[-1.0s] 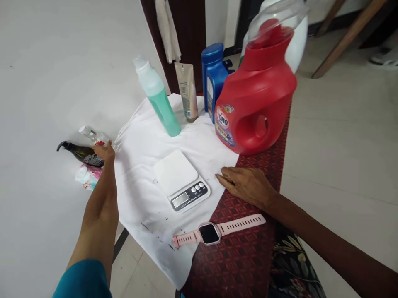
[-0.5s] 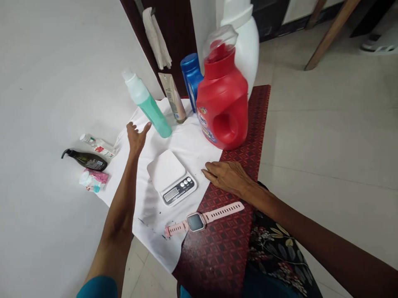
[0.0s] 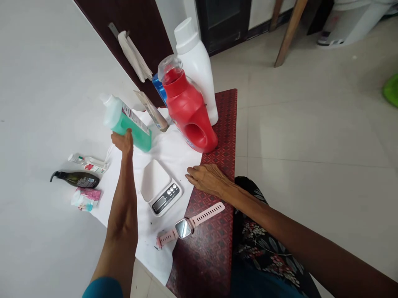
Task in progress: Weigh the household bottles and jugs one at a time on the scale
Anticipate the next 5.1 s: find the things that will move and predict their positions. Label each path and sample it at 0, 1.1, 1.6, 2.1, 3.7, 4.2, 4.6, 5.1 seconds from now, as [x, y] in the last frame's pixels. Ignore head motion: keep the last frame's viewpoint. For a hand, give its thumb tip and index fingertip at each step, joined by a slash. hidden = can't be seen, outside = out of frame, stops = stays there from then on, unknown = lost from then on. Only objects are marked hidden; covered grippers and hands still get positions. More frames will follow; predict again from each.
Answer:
translucent jug of green liquid: [129, 124] [110, 172] [114, 167] [115, 168] [79, 176] stops
beige squeeze tube: [152, 111] [152, 111] [152, 111] [152, 111] [152, 111] [152, 111] [150, 114] [123, 165]
left hand: [129, 128]/[123, 129] [99, 180]/[97, 196] [108, 183]/[108, 187] [86, 194]/[100, 189] [74, 176]/[58, 180] [160, 115]/[137, 107] [158, 111]/[144, 111] [139, 169]/[120, 162]

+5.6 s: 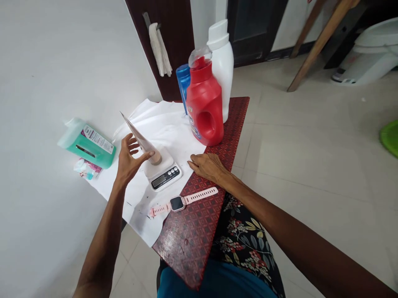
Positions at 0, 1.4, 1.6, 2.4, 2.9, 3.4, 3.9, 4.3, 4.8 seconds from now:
beige squeeze tube: [142, 142] [101, 121] [102, 118] [101, 122] stops
red detergent jug: [205, 103] [205, 103] [205, 103] [199, 101] [163, 98] [131, 135] [136, 137] stops
left hand: [152, 152]/[135, 135] [120, 132]/[106, 130] [124, 128]/[107, 125] [206, 95]/[206, 119] [143, 96]/[151, 119] [112, 136]/[117, 155] [118, 138]/[126, 155] [130, 157]/[121, 143] [127, 150]/[121, 152]

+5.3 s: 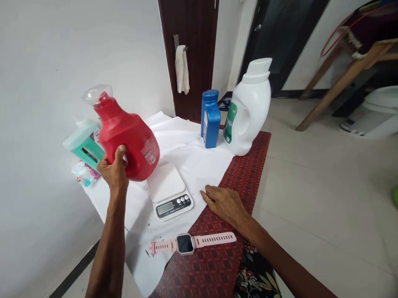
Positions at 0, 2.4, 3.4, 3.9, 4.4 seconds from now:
blue plastic bottle: [210, 119] [181, 127] [177, 166] [179, 167] [116, 175]
left hand: [122, 146]/[120, 164] [170, 131]/[161, 128] [158, 178]/[142, 157] [164, 164]/[146, 160] [106, 171]/[92, 177]

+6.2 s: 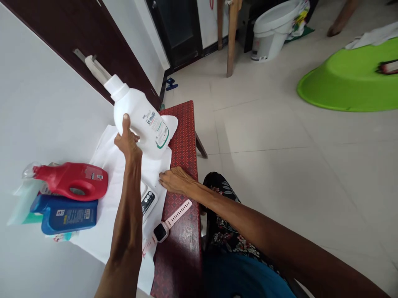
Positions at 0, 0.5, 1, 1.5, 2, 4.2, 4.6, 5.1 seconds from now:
white detergent jug: [140, 118] [70, 177] [81, 193] [82, 192] [83, 190] [62, 180] [82, 181] [63, 185]
left hand: [126, 114]/[128, 131] [38, 194]/[51, 208] [61, 206]/[71, 219] unknown
right hand: [161, 181]/[164, 181] [160, 181]/[165, 180] [161, 182]/[166, 181] [161, 181]/[166, 180] [161, 182]/[166, 181] [78, 176]/[88, 178] [84, 158]/[102, 160] [65, 162]/[94, 169]

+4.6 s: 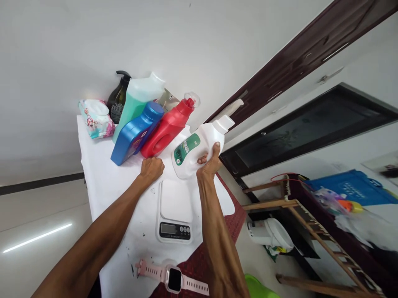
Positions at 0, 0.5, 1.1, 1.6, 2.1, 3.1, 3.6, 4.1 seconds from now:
white detergent jug: [199, 147] [247, 167] [235, 193] [234, 191] [242, 189] [280, 204] [284, 204] [284, 204]
right hand: [219, 141]/[209, 154] [293, 178]/[264, 195] [276, 206]/[250, 225] [285, 216]/[243, 209] [267, 214]/[245, 209] [281, 200]/[273, 205] [236, 171]/[240, 175] [164, 123]/[158, 134]

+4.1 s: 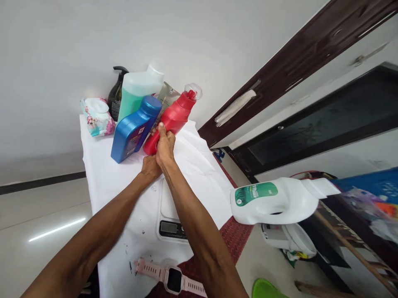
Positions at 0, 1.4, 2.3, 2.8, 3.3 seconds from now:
red detergent jug: [172, 120] [232, 192] [226, 187] [250, 181] [251, 174]
right hand: [162, 118]/[157, 131] [276, 213]/[253, 231] [246, 215]/[234, 206] [259, 191]/[249, 200] [257, 171]/[249, 180]

